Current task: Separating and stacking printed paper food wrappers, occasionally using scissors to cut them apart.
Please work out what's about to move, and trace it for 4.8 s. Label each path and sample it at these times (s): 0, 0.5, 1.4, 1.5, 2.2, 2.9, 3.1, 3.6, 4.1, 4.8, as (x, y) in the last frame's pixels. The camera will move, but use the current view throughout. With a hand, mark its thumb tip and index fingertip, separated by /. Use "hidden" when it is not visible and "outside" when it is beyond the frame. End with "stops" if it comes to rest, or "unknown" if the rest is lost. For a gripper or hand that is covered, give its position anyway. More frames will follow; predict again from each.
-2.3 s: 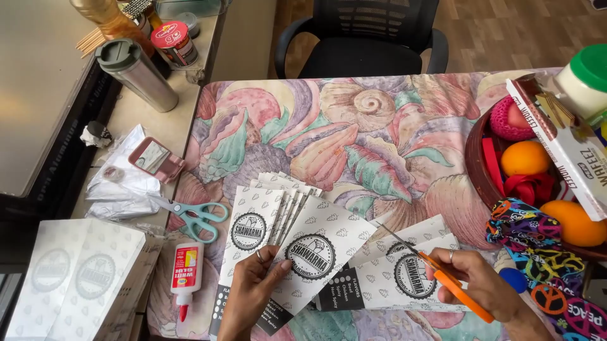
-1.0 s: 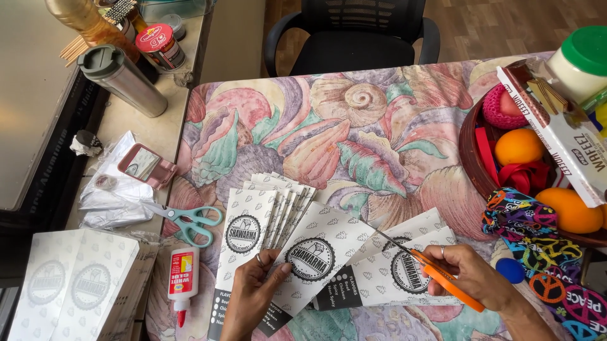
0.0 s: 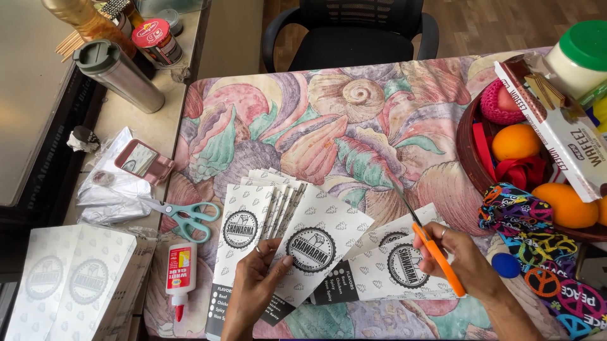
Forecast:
orange-handled scissors: (424, 237) (405, 220) (445, 229) (446, 233) (478, 266) (474, 288) (469, 287) (470, 283) (463, 285) (465, 286)
printed shawarma wrapper: (308, 252) (325, 261) (340, 254) (341, 255) (322, 258) (345, 264) stops
left hand: (291, 257)/(292, 248) (334, 297)/(303, 238) (350, 286)/(329, 249) (347, 283)/(327, 255) (304, 254)/(292, 266) (325, 253)/(324, 253) (324, 252)/(324, 254) (326, 254)/(320, 259) (328, 253)/(321, 258) (328, 248)/(312, 252)
right hand: (416, 263)/(417, 251) (379, 245)/(385, 231) (405, 248)/(415, 240) (406, 252)/(417, 244) (476, 293)/(490, 256) (483, 309)/(480, 276) (481, 305)/(476, 276) (481, 302)/(477, 268) (465, 311)/(470, 273) (477, 300)/(474, 272)

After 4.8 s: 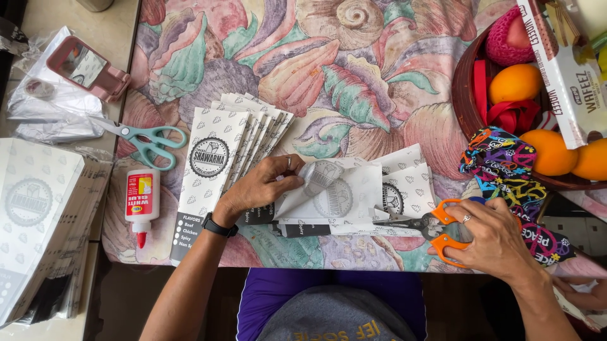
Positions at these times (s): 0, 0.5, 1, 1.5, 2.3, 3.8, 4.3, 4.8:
right hand: (445, 240)/(447, 214) (444, 238)/(446, 215) (450, 232)/(448, 217) (448, 234)/(448, 216) (450, 235)/(448, 217) (449, 241)/(447, 225) stops

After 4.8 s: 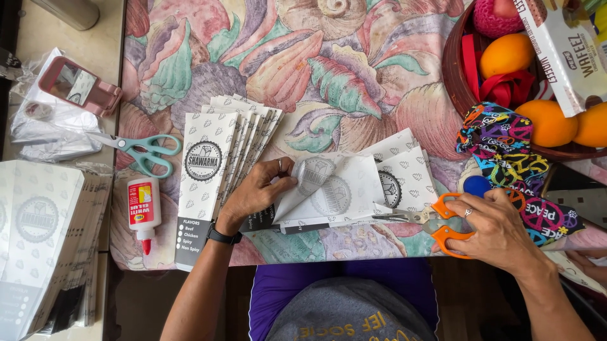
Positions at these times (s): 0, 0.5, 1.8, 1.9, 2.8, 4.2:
printed shawarma wrapper: (321, 191) (324, 195) (328, 199) stops
left hand: (296, 179)/(278, 186) (297, 185)/(277, 190) (297, 191)/(277, 198) (298, 192)/(279, 199) (298, 193)/(280, 201) (298, 193)/(276, 197)

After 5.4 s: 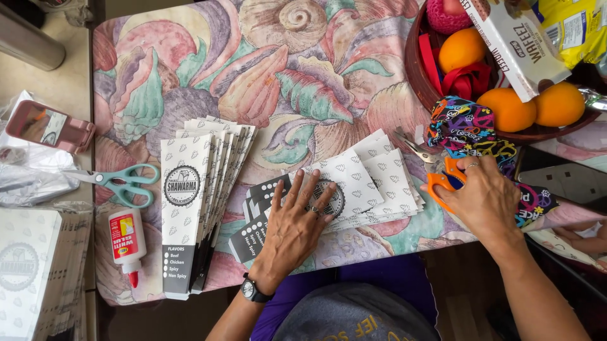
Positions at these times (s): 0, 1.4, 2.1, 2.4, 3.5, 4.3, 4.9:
printed shawarma wrapper: (324, 197) (322, 199) (320, 199) (321, 199) (315, 203) (329, 198) (339, 212)
stack of shawarma wrappers: (381, 177) (381, 177) (381, 177) (381, 177) (315, 179) (320, 194) (329, 212)
left hand: (330, 215)/(333, 185) (319, 226)/(327, 224) (324, 225)/(326, 222) (322, 218)/(325, 214) (261, 248)/(240, 209) (294, 225)/(294, 164) (289, 234)/(295, 196)
right hand: (435, 190)/(464, 166) (380, 209)/(377, 209) (342, 206)/(339, 208) (393, 186)/(386, 191) (364, 210)/(366, 157) (361, 226)/(325, 162) (351, 204)/(355, 185)

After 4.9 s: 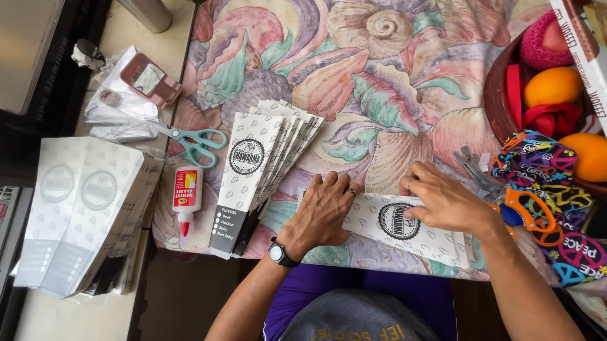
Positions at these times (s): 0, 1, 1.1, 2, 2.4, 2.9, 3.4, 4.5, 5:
stack of shawarma wrappers: (387, 216) (422, 160) (428, 154) (351, 139) (371, 209) (357, 200) (401, 226) stops
printed shawarma wrapper: hidden hidden hidden hidden hidden hidden hidden (360, 204) (390, 180)
thin bunch of shawarma wrappers: hidden hidden hidden hidden hidden hidden (243, 163) (372, 189) (401, 243)
left hand: (336, 229)/(349, 195) (380, 191)/(364, 131) (387, 196)/(380, 139) (316, 164)/(308, 138) (340, 192)/(351, 180) (362, 197)/(350, 179) (268, 201)/(246, 182) (303, 232)/(296, 224) (341, 198)/(331, 198)
right hand: (403, 216)/(410, 199) (387, 194)/(411, 178) (398, 183)/(396, 198) (362, 206)/(363, 206) (408, 211)/(404, 178) (398, 227)/(399, 184) (395, 192)/(387, 149) (433, 226)/(451, 132) (500, 247)/(474, 249)

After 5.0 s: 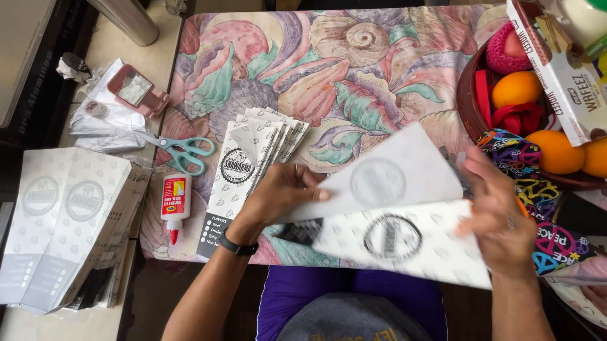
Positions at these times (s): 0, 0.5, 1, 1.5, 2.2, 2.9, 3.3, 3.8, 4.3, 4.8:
printed shawarma wrapper: (375, 177) (378, 191) (362, 178) (370, 177) (379, 174) (381, 175) (377, 179) (373, 177) (375, 185) (378, 197)
thin bunch of shawarma wrappers: (389, 237) (456, 317) (476, 197) (471, 186) stops
left hand: (330, 195)/(320, 196) (342, 168)/(335, 164) (328, 156)/(316, 158) (350, 168)/(342, 165) (337, 207)/(344, 194) (302, 204)/(328, 182) (354, 159)/(349, 135) (345, 158)/(340, 149) (347, 165)/(347, 161) (358, 225)/(359, 214)
right hand: (477, 232)/(456, 237) outside/(559, 310) (543, 227)/(558, 216) (386, 223)/(388, 216) (366, 223)/(365, 214) (405, 241)/(412, 222) (393, 244)/(404, 223) (384, 243)/(393, 214) (355, 231)/(365, 187) (408, 208)/(407, 199)

